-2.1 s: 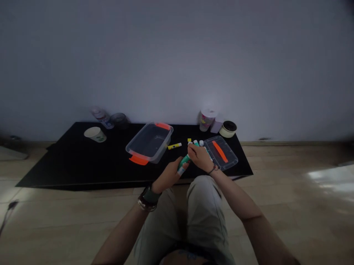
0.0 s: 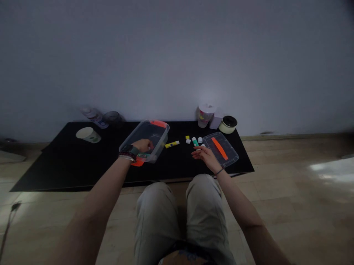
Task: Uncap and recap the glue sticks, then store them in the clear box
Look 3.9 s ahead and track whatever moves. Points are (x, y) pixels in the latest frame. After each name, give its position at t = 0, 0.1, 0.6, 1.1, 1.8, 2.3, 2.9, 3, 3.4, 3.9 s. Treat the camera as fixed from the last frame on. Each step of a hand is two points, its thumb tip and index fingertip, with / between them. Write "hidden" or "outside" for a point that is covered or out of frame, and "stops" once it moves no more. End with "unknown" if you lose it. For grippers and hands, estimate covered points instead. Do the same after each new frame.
green glue stick: hidden hidden (204, 150) (193, 152) (173, 162) (174, 164) (176, 165) (175, 165) (176, 164) (174, 160)
white cap: (188, 141) (188, 141) (188, 141) (188, 141) (187, 143) (186, 145) (178, 151) (179, 150) (182, 152) (173, 149)
left hand: (153, 146)/(153, 146) (153, 143)/(155, 142) (177, 157)/(179, 160) (181, 158)/(182, 157) (176, 158)/(176, 160) (176, 159)/(177, 161) (176, 160)/(178, 162) (176, 160)/(178, 162) (178, 162)/(179, 163) (175, 156)/(176, 156)
right hand: (198, 153)/(194, 149) (199, 152)/(195, 149) (204, 153)/(206, 150) (191, 153)/(193, 152) (188, 144)/(185, 142) (186, 144)/(185, 143) (180, 149)/(179, 146) (181, 149)/(180, 146) (181, 155)/(180, 147) (177, 154)/(177, 145)

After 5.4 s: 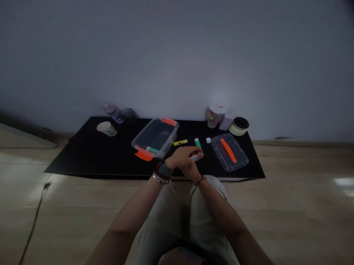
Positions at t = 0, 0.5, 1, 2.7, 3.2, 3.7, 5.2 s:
green glue stick: hidden hidden (186, 157) (161, 131) (159, 142) (157, 148) (155, 147)
yellow glue stick: (180, 142) (180, 142) (180, 142) (180, 142) (180, 142) (180, 142) (186, 155)
yellow cap: (191, 140) (191, 140) (191, 140) (191, 140) (191, 140) (191, 140) (191, 148)
white cap: hidden hidden hidden (155, 128) (156, 137) hidden (152, 144)
left hand: (202, 155)/(202, 152) (201, 155)/(201, 151) (193, 148)/(192, 148) (153, 123)/(149, 122) (161, 137)/(159, 136) (162, 139)/(159, 139) (187, 158)/(188, 153)
right hand: (178, 165)/(178, 159) (176, 163)/(177, 158) (176, 164)/(181, 160) (188, 145)/(183, 152) (185, 145)/(180, 154) (188, 148)/(186, 153) (193, 146)/(194, 147)

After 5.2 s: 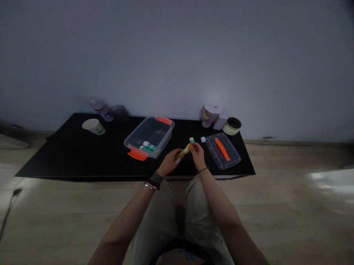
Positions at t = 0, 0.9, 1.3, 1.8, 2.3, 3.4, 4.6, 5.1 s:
yellow glue stick: (182, 154) (182, 156) (178, 160) hidden hidden (184, 154) (158, 130) (162, 130)
yellow cap: (189, 146) (184, 147) hidden hidden hidden (184, 151) (154, 127) (159, 129)
left hand: (183, 157)/(183, 152) (173, 144)/(175, 143) (183, 146)/(187, 148) (191, 151)/(194, 151) (198, 150)/(201, 146) (187, 149)/(188, 152) (155, 122)/(154, 123) (163, 128)/(160, 127)
right hand: (189, 145)/(189, 146) (181, 152)/(184, 146) (170, 164)/(170, 162) (174, 163)/(178, 165) (178, 162)/(182, 164) (176, 155)/(181, 160) (179, 151)/(177, 154) (178, 153)/(176, 155)

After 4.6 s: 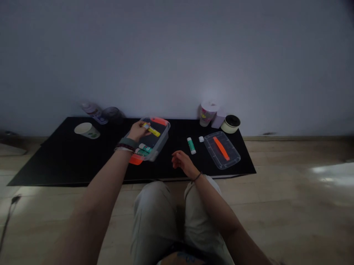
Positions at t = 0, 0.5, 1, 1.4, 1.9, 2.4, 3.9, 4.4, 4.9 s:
green glue stick: (191, 146) (191, 146) (191, 146) (191, 145) (178, 155) (175, 158) (176, 162) (178, 163) (178, 161)
white cap: (201, 139) (201, 139) (201, 139) (201, 139) (201, 139) (200, 136) (183, 154) stops
left hand: (151, 124)/(149, 124) (159, 129)/(157, 128) unknown
right hand: (176, 153)/(174, 156) (174, 155)/(173, 157) (173, 158)/(175, 158) (191, 149)/(194, 145) (182, 156)/(183, 157) (199, 142)/(196, 139) (182, 147)/(186, 154) stops

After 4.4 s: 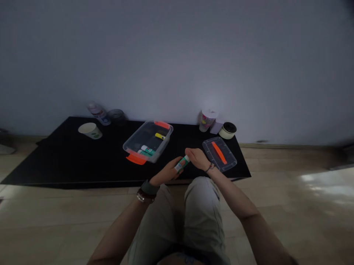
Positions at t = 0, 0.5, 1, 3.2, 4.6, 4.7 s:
green glue stick: (183, 163) (182, 161) (182, 160) hidden (180, 154) (180, 154)
white cap: (187, 158) (186, 157) (185, 155) hidden (180, 150) (180, 150)
clear box with orange latches: (148, 142) (148, 142) (148, 142) (148, 142) (180, 150) (181, 152)
right hand: (185, 151)/(188, 158) (185, 149)/(189, 156) (185, 148)/(189, 154) (164, 186)/(165, 183) (222, 156)/(225, 154) (222, 157)/(225, 155)

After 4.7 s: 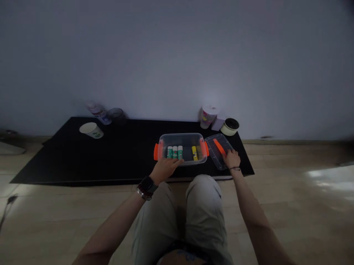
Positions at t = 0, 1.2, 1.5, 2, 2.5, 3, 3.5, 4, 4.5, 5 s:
clear lid with orange handle: (221, 150) (187, 143) (184, 146) (183, 147) (181, 146) (182, 146) (186, 146) (187, 145) stops
left hand: (172, 165)/(183, 159) (158, 145)/(163, 140) (160, 147)/(161, 142) (164, 146)/(162, 133) (174, 140)/(171, 130) (175, 139)/(172, 130) (175, 139)/(171, 129) (175, 137)/(170, 128) (176, 135)/(166, 124) (168, 138)/(165, 137)
right hand: (224, 154)/(227, 152) (196, 147)/(196, 143) (191, 149)/(191, 145) (186, 145)/(186, 136) (182, 147)/(184, 134) (184, 142)/(185, 133) (201, 140)/(209, 135) (202, 141)/(205, 140) stops

